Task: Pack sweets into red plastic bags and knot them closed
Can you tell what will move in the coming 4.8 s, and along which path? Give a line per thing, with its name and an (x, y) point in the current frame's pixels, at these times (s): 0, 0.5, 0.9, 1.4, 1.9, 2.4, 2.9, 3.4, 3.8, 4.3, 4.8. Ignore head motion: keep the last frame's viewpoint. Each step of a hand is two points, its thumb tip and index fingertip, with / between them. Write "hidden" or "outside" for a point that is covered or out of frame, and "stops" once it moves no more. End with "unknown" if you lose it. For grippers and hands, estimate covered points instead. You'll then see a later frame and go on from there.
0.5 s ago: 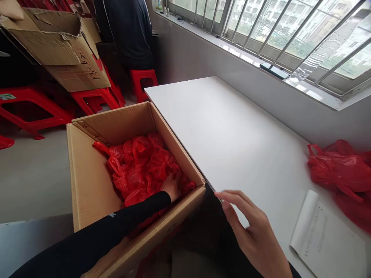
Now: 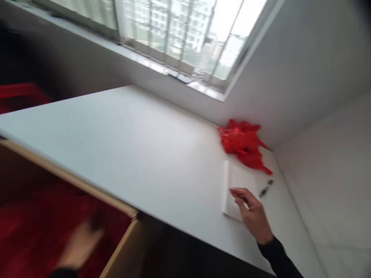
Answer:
red plastic bag of sweets: (231, 141) (231, 141) (231, 141) (224, 143) (206, 175) (219, 209) (220, 211) (226, 210) (228, 212) (234, 215) (231, 211)
right hand: (246, 203)/(240, 198) (250, 186)/(245, 179) (274, 193)/(269, 187) (284, 190)/(277, 186) (259, 190)/(253, 182) (236, 207)/(229, 199) (241, 207)/(237, 197) (251, 209)/(248, 196) (264, 211)/(259, 203) (303, 229)/(313, 220) (254, 232)/(243, 230)

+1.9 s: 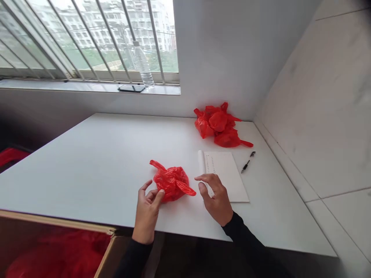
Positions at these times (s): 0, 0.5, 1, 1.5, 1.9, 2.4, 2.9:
red plastic bag of sweets: (172, 184) (187, 214) (187, 217) (192, 213) (192, 214) (194, 216) (191, 213)
left hand: (167, 187)/(156, 180) (174, 228)/(164, 207) (175, 219)/(172, 202) (181, 217)/(182, 206) (173, 213)/(167, 197) (155, 217)/(155, 212) (175, 229)/(172, 224)
right hand: (204, 183)/(198, 178) (189, 210)/(188, 201) (191, 208)/(188, 198) (198, 205)/(195, 193) (209, 203)/(208, 195) (231, 209)/(237, 196) (195, 232)/(188, 234)

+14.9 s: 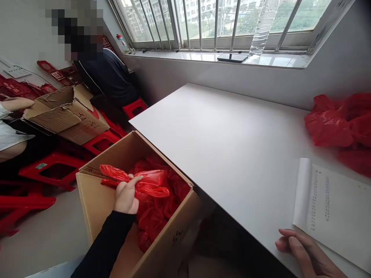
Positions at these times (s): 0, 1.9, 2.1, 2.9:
red plastic bag of sweets: (329, 127) (329, 127) (329, 127) (274, 205)

